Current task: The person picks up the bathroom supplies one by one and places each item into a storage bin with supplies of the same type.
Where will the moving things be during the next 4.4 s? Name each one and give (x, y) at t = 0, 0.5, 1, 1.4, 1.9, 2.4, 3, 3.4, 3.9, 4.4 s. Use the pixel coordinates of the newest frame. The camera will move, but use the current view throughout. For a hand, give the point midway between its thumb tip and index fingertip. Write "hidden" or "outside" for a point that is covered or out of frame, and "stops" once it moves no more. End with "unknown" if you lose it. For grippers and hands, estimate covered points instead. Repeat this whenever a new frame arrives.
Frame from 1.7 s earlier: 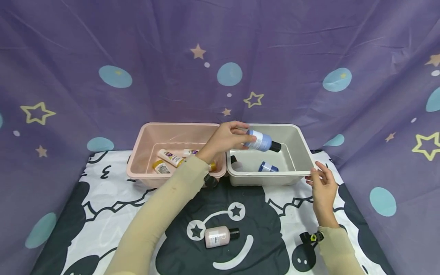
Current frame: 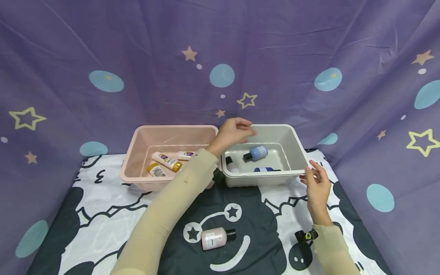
pink bottle with black cap: (217, 238) (217, 238) (217, 238) (217, 238) (217, 238) (216, 238) (217, 236) (218, 232) (224, 212) (232, 181)
left hand: (249, 129) (234, 146) (217, 181) (207, 204) (204, 224) (208, 236) (207, 233) (207, 223) (211, 204) (221, 174)

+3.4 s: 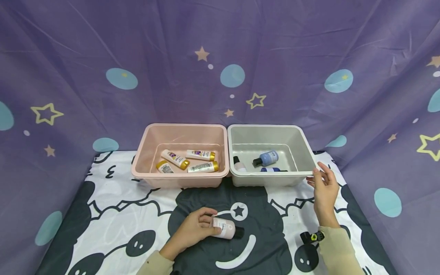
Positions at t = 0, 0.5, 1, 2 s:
pink bottle with black cap: (225, 229) (232, 210) (241, 179) (273, 135)
left hand: (214, 220) (219, 202) (230, 172) (264, 129)

